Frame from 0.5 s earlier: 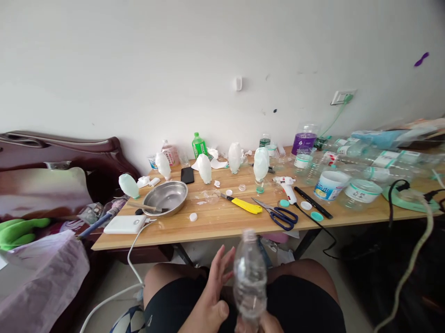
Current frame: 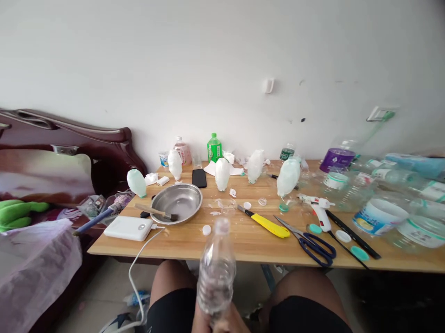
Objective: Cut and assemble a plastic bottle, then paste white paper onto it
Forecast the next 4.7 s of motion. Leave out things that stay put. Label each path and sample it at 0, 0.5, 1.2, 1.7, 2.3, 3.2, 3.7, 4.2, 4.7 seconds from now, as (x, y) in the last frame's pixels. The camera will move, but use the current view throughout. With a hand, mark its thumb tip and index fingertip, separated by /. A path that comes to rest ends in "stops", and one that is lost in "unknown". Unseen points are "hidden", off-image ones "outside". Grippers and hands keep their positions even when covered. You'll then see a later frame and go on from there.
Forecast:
clear double-necked plastic bottle: (216, 276) (171, 244) (114, 205) (133, 200) (142, 178) (159, 162) (169, 164) (170, 166) (165, 167)
round steel bowl: (177, 203) (177, 203) (191, 206) (208, 211) stops
wooden-handled paintbrush: (157, 213) (157, 213) (157, 213) (157, 213) (200, 201) (210, 209) (201, 208) (201, 200) (200, 195)

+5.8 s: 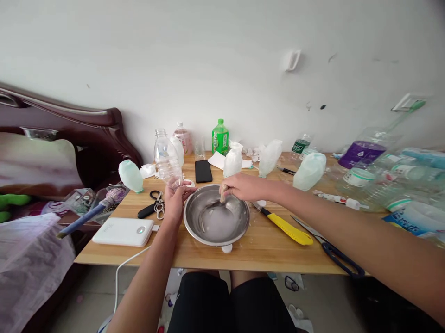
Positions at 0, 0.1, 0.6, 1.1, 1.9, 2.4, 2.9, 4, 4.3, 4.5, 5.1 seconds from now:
clear double-necked plastic bottle: (166, 159) (168, 158) (169, 159) (175, 158) (176, 159) (164, 163) (176, 187) (204, 203) (199, 201) (195, 195) (203, 204)
wooden-handled paintbrush: (222, 197) (231, 200) (219, 216) (205, 203) (230, 210) (244, 210) (246, 223) (271, 230) (263, 246) (262, 248) (273, 221)
left hand: (187, 186)/(182, 180) (188, 185)/(182, 179) (188, 186)/(183, 180) (190, 186)/(187, 183) (188, 184)/(186, 182) (178, 181)/(170, 175) (167, 210)/(160, 199) (173, 213)/(169, 201) (173, 210)/(170, 201) (168, 209)/(168, 202) (172, 216)/(169, 204)
right hand: (227, 195)/(223, 201) (232, 197)/(233, 203) (215, 203)/(224, 210) (203, 200)/(209, 208) (223, 197)/(239, 203) (247, 194)/(244, 206) (256, 207)/(250, 217) (268, 238)/(254, 213) (261, 256)/(246, 231) (262, 258)/(246, 234) (268, 234)/(255, 208)

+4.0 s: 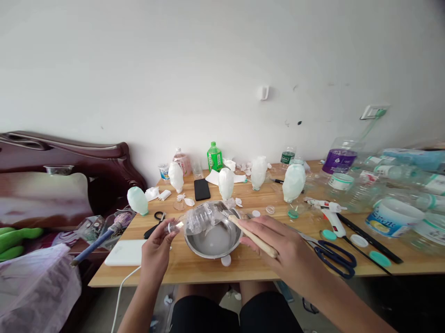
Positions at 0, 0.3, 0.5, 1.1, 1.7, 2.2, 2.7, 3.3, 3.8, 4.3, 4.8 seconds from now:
clear double-necked plastic bottle: (202, 219) (198, 218) (194, 213) (201, 221) (196, 221) (192, 219) (190, 217) (190, 213) (194, 208) (191, 208) (188, 210)
wooden-handled paintbrush: (248, 234) (243, 247) (243, 249) (246, 226) (243, 244) (247, 234) (235, 236) (242, 219) (224, 236) (234, 224) (220, 244)
left hand: (176, 230)/(172, 220) (176, 227)/(173, 220) (172, 227)/(172, 221) (175, 233)/(173, 223) (169, 233)/(167, 223) (165, 229)/(169, 227) (164, 227)/(172, 225) (170, 228)/(176, 239) (170, 229)/(177, 235) (171, 235)/(170, 225) (166, 236)/(163, 228)
right hand: (246, 240)/(234, 222) (242, 256)/(230, 237) (243, 258)/(231, 240) (243, 236)/(233, 218) (242, 255)/(228, 239) (247, 243)/(233, 225) (235, 245)/(224, 226) (242, 228)/(233, 212) (227, 241)/(218, 226) (232, 229)/(225, 215) (218, 254)/(209, 239)

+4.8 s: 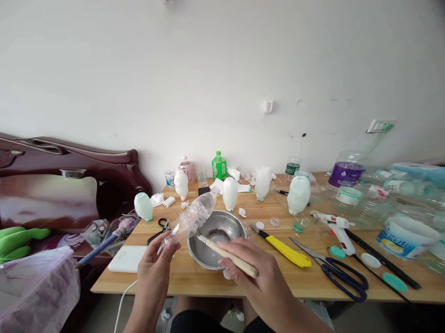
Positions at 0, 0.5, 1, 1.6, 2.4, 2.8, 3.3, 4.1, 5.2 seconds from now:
clear double-necked plastic bottle: (193, 217) (200, 219) (203, 222) (201, 219) (206, 224) (197, 215) (200, 216) (204, 218) (199, 217)
wooden-handled paintbrush: (225, 253) (244, 227) (241, 248) (243, 241) (255, 225) (238, 246) (225, 252) (277, 210) (240, 225)
left hand: (172, 242)/(168, 234) (184, 249)/(175, 241) (187, 251)/(181, 243) (179, 241)/(181, 242) (195, 252)/(185, 250) (184, 241)/(180, 246) (191, 248)/(187, 249) (178, 246)/(178, 246) (179, 239)/(176, 240)
right hand: (223, 263)/(214, 248) (244, 230)/(238, 219) (239, 248)/(232, 238) (241, 244)/(234, 232) (253, 228)/(247, 220) (238, 249)/(230, 236) (228, 254)/(220, 241) (274, 216)/(268, 205) (234, 223)/(239, 232)

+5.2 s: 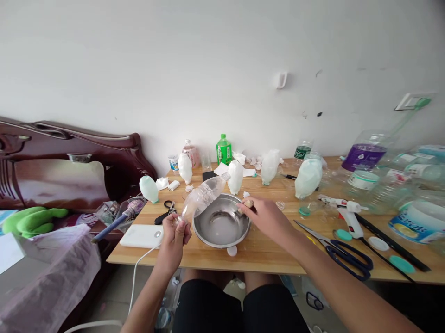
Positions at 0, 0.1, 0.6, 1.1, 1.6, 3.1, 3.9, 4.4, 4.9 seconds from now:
clear double-necked plastic bottle: (202, 198) (202, 198) (203, 185) (200, 193) (200, 194) (214, 198) (216, 199) (221, 195) (222, 183)
wooden-handled paintbrush: (244, 206) (237, 206) (213, 220) (243, 213) (247, 223) (239, 234) (225, 223) (227, 239) (232, 239)
left hand: (183, 218)/(180, 219) (185, 217)/(181, 218) (186, 211)/(184, 210) (184, 211)/(181, 211) (189, 214)/(183, 212) (192, 220)/(192, 209) (190, 229)/(199, 215) (198, 210)/(194, 206) (204, 203)/(202, 210)
right hand: (239, 204)/(243, 213) (233, 202)/(237, 210) (211, 217)/(212, 224) (248, 203)/(244, 212) (248, 227)/(241, 217) (240, 242)/(227, 227) (225, 231)/(214, 216) (232, 247)/(219, 235) (238, 248)/(225, 236)

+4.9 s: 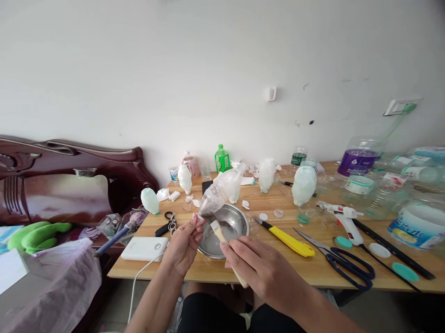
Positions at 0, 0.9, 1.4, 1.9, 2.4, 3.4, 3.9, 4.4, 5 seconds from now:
clear double-necked plastic bottle: (218, 193) (214, 188) (214, 204) (212, 207) (204, 198) (198, 207) (212, 228) (214, 227) (215, 219)
wooden-handled paintbrush: (227, 249) (246, 220) (244, 214) (263, 195) (245, 225) (285, 210) (279, 207) (256, 212) (241, 245)
left hand: (201, 213)/(200, 220) (195, 216)/(192, 214) (192, 242)/(201, 229) (182, 249)/(191, 239) (186, 233)/(184, 232) (173, 234)/(169, 229) (177, 270)/(189, 262) (188, 266)/(200, 262) (189, 268)/(200, 259)
right hand: (232, 258)/(219, 246) (254, 219)/(244, 216) (246, 219)/(239, 210) (265, 198)/(260, 192) (248, 228)/(240, 217) (295, 209)/(282, 203) (284, 205)/(274, 205) (255, 214)/(249, 210) (241, 242)/(234, 241)

